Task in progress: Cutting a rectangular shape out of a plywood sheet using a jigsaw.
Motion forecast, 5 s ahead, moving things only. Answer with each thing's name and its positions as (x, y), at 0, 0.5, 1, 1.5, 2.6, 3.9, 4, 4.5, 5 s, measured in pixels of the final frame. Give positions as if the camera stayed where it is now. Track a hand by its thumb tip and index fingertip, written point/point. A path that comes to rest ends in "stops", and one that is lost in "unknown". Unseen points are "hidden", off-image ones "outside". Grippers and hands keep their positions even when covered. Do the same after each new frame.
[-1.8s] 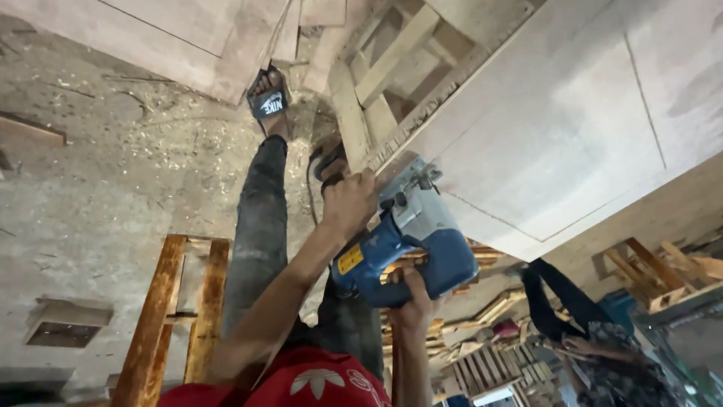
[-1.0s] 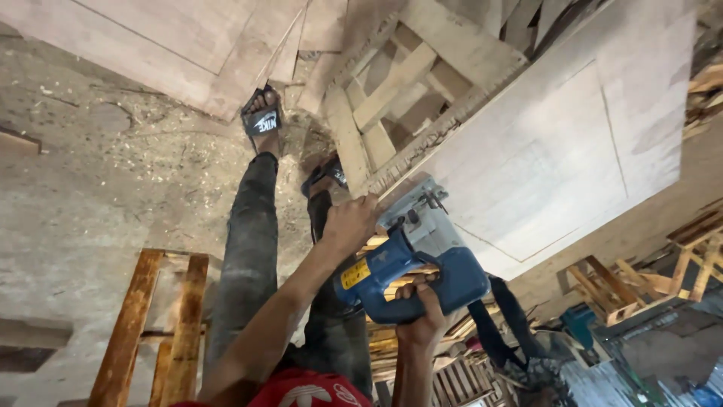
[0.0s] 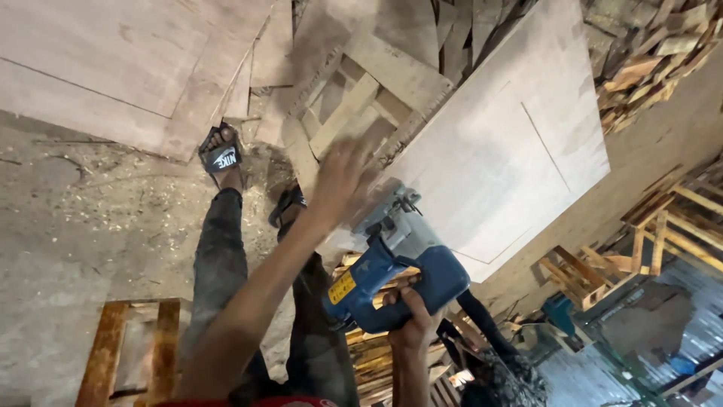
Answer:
blue jigsaw: (395, 269) (375, 285) (389, 280) (397, 273) (425, 251) (460, 221) (463, 218) (473, 204) (491, 190)
plywood sheet with rectangular cut: (497, 158) (501, 164) (503, 170) (502, 166) (504, 157) (512, 146) stops
left hand: (377, 171)/(374, 144) (437, 130)/(439, 97) (441, 139)/(443, 106) (439, 138)/(444, 108) (438, 142)/(447, 111) stops
right hand: (407, 292)/(416, 277) (382, 310)/(389, 297) (394, 306)/(400, 291) (407, 298)/(413, 283) (435, 274)/(443, 259) (474, 242)/(480, 231) (477, 241)/(483, 228) (494, 227)/(498, 214) (514, 210)/(520, 197)

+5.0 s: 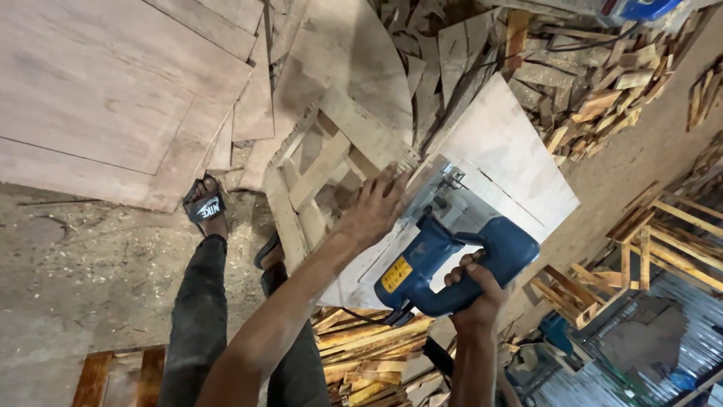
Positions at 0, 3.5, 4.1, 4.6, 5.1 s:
blue jigsaw: (452, 246) (384, 374) (381, 376) (378, 377) (499, 352)
plywood sheet with rectangular cut: (469, 198) (429, 201) (411, 221) (402, 234) (420, 244)
left hand: (404, 202)/(405, 170) (341, 285)/(338, 267) (414, 149)/(373, 144) (410, 171)/(376, 164) (420, 187)/(394, 180)
right hand: (473, 266)/(478, 252) outside/(382, 403) unknown

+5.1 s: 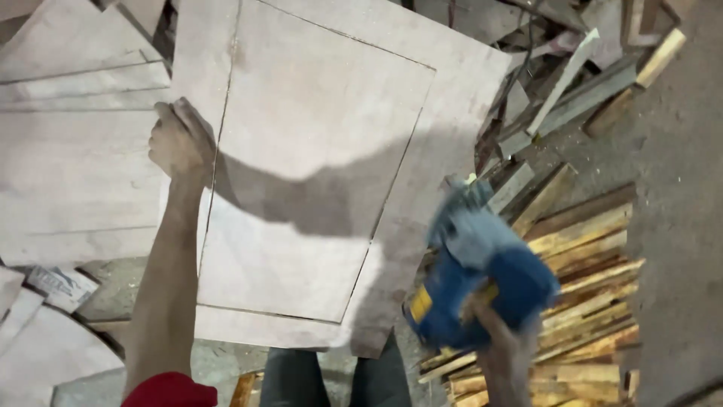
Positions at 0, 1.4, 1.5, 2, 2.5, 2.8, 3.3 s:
blue jigsaw: (477, 271) (432, 159) (436, 155) (443, 144) (448, 129) (448, 119) (445, 160)
plywood sheet with rectangular cut: (311, 170) (276, 165) (267, 166) (258, 164) (258, 162) (262, 164) (268, 173)
left hand: (180, 101)/(171, 112) (176, 106)/(179, 122) (179, 109)/(180, 124) (179, 110)/(183, 126) (175, 109)/(186, 129) (177, 109)/(184, 127) (169, 104)/(175, 118)
right hand: (476, 301)/(491, 277) (449, 161)/(453, 149) (456, 160)/(458, 147) (464, 145)/(467, 132) (469, 127)/(471, 115) (470, 116)/(472, 103) (464, 170)/(464, 154)

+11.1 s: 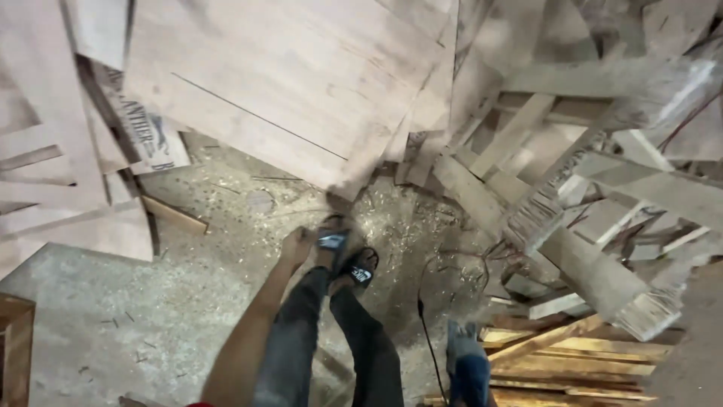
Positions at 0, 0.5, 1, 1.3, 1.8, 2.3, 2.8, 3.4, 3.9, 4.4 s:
plywood sheet with marked lines: (294, 74) (293, 120) outside (632, 156) (592, 169) (647, 160) (656, 132) (631, 141) (629, 146) (633, 169)
left hand: (315, 234)/(309, 235) (314, 191)/(318, 194) (514, 77)/(514, 83) (655, 372)/(656, 360) (602, 350)/(602, 359) outside (712, 238)/outside outside outside outside

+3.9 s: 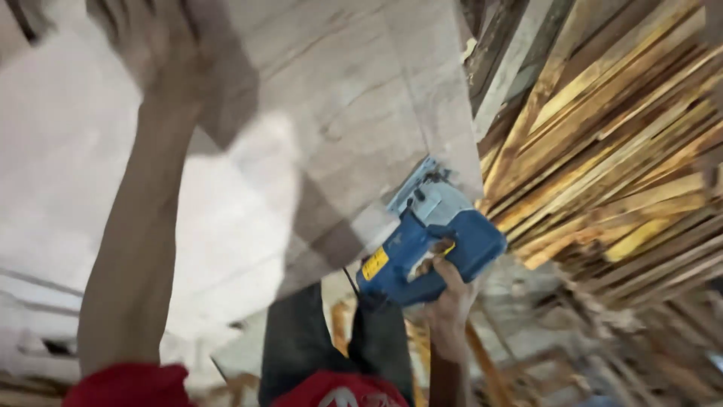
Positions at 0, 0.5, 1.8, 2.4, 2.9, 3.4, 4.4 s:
blue jigsaw: (429, 240) (418, 238) (441, 234) (473, 223) (477, 217) (475, 209) (460, 187)
plywood sheet with marked lines: (237, 147) (255, 164) (275, 157) (275, 165) (264, 174) (255, 163) (239, 167)
left hand: (184, 26)/outside (238, 145)/(191, 108) (245, 147)/(200, 108) (251, 147)/(203, 107) (246, 143)/(202, 107) (233, 140)/(191, 100) (243, 134)/(195, 101)
right hand: (436, 254)/(443, 234) (432, 255)/(437, 240) (450, 269)/(459, 252) (482, 261)/(484, 243) (486, 254)/(489, 247) (487, 245)/(487, 236) (477, 221)/(475, 203)

